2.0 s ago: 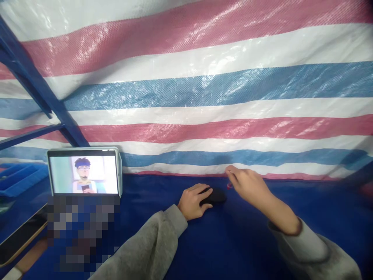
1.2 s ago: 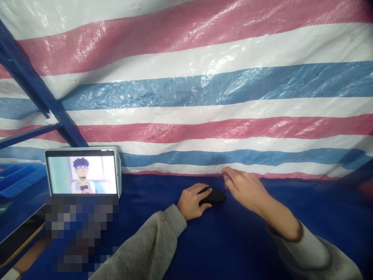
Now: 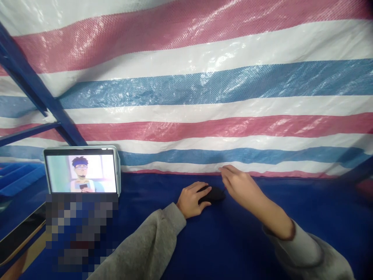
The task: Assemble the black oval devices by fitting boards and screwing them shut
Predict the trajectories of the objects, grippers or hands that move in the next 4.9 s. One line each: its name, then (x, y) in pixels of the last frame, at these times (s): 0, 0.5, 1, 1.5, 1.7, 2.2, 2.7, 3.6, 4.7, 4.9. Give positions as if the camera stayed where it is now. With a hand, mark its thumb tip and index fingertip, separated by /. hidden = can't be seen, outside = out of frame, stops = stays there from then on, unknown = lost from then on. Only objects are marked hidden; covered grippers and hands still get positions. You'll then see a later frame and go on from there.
right hand: (226, 175)/(218, 171) (228, 178)/(216, 168) (224, 174)/(224, 165) (220, 172)/(213, 166) (228, 164)/(222, 169) (228, 167)/(229, 178) (230, 167)/(227, 177) (226, 170)/(223, 169) (226, 174)/(223, 168) (227, 174)/(222, 167)

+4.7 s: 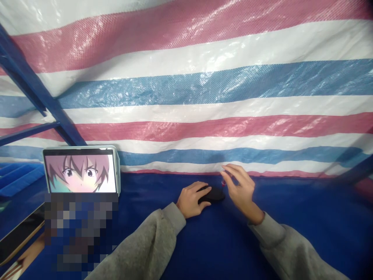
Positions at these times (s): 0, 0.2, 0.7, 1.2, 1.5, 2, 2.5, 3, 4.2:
right hand: (226, 174)/(222, 167) (227, 174)/(221, 167) (223, 175)/(219, 169) (224, 175)/(220, 168) (227, 173)/(222, 167) (226, 172)/(223, 167) (226, 173)/(223, 169) (226, 168)/(229, 177) (220, 175)/(223, 175)

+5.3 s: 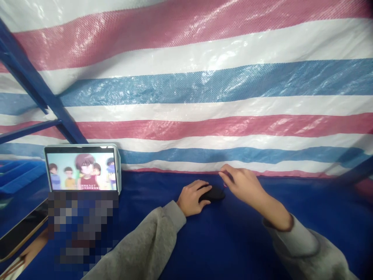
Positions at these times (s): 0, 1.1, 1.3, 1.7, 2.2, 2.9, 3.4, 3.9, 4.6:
small red-handled screwdriver: (225, 184) (214, 220) (207, 221) (208, 210) stops
left hand: (212, 202)/(213, 188) (208, 192)/(208, 182) (207, 190)/(208, 186) (202, 191)/(206, 187) (203, 193)/(206, 191) (200, 192)/(205, 193) stops
right hand: (222, 173)/(222, 175) (227, 216)/(219, 218) (220, 218)/(213, 216) (211, 198)/(208, 187) stops

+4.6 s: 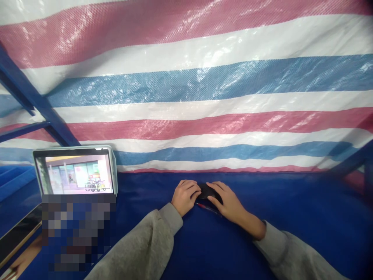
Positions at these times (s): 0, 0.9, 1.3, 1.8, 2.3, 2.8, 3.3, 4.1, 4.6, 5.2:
small red-handled screwdriver: (206, 208) (206, 208) (206, 208) (207, 209) (220, 193) (214, 176) (215, 175) (217, 176) (217, 181) hidden
left hand: (201, 191)/(202, 191) (205, 197)/(205, 186) (201, 189)/(203, 179) (205, 197)/(207, 184) (205, 194)/(207, 183) (206, 197)/(209, 185) stops
right hand: (210, 196)/(207, 185) (211, 197)/(207, 183) (214, 192)/(211, 180) (217, 212)/(220, 210) (218, 178)/(221, 185) (218, 167)/(217, 169) (218, 167)/(217, 168) (221, 168)/(220, 170) (216, 171)/(211, 174) (223, 174)/(210, 165)

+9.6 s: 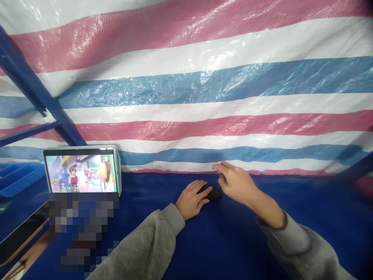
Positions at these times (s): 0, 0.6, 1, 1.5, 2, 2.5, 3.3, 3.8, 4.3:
right hand: (221, 174)/(213, 168) (219, 173)/(213, 169) (222, 173)/(214, 169) (223, 173)/(213, 168) (220, 173)/(213, 170) (224, 173)/(214, 168) (226, 172)/(218, 168) (226, 173)/(216, 167) (227, 178)/(218, 173)

